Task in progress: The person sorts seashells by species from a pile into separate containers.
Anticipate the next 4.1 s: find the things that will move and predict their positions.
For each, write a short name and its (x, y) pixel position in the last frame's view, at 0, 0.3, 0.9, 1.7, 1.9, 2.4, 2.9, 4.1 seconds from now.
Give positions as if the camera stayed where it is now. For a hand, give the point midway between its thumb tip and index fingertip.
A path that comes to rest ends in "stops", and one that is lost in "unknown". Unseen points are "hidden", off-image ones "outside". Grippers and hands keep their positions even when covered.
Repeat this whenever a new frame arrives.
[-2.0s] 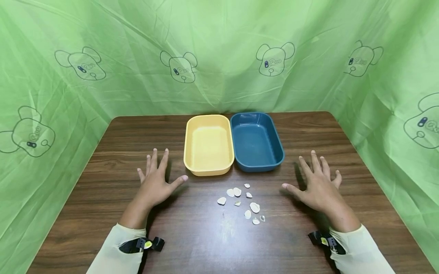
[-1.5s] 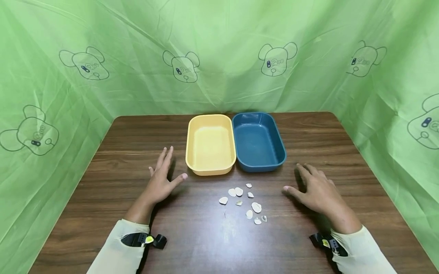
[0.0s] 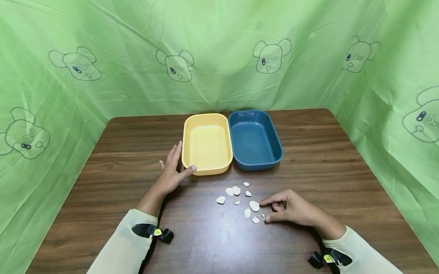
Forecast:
small curled white seashell: (262, 217) (262, 217) (262, 217) (262, 216) (262, 216) (264, 216) (265, 209) (270, 178)
right hand: (262, 216) (263, 215) (262, 219) (261, 221) (261, 222) (264, 222) (265, 213) (271, 182)

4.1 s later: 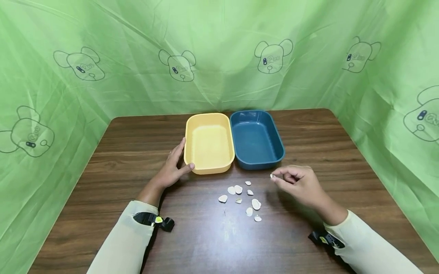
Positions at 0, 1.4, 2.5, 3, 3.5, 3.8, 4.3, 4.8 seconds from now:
small curled white seashell: (272, 177) (260, 149) stops
right hand: (273, 181) (265, 132) (252, 164) (251, 177) (250, 182) (249, 184) stops

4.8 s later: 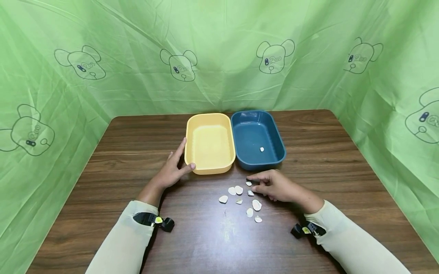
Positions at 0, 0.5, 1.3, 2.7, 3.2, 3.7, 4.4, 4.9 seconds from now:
small pointed white seashell: (249, 183) (249, 183) (249, 184) (251, 173) (257, 164) (266, 157) (265, 163) hidden
right hand: (249, 186) (248, 187) (249, 187) (251, 178) (257, 168) (264, 159) (268, 153) (267, 155)

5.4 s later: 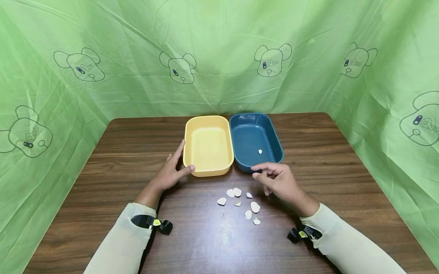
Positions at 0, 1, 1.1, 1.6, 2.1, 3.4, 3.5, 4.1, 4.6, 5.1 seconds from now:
small white conch seashell: (249, 196) (249, 196) (249, 196) (249, 196) (249, 196) (248, 190) (248, 190) (250, 180) (263, 162) (270, 157)
right hand: (253, 174) (248, 193) (249, 194) (248, 196) (248, 198) (248, 194) (248, 193) (249, 184) (262, 165) (269, 158)

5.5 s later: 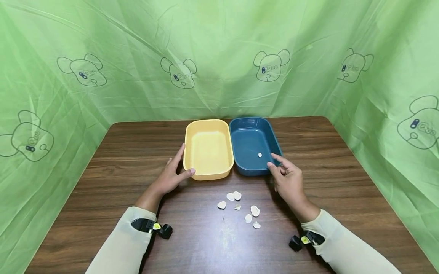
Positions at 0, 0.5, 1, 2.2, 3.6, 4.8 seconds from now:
right hand: (269, 159) (267, 161) (255, 179) (238, 204) (235, 210) (239, 204)

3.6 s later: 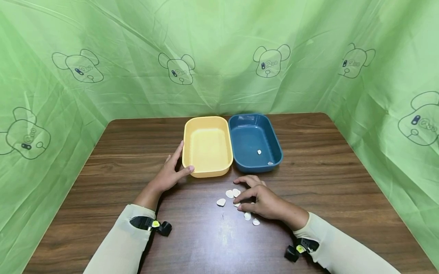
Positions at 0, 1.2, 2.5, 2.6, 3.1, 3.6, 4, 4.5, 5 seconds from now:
small cream conch seashell: (237, 205) (239, 201) (262, 162) (265, 160) (269, 156) (261, 160) stops
right hand: (234, 207) (239, 201) (264, 163) (266, 161) (271, 156) (274, 155) (270, 164) (263, 182) (256, 203)

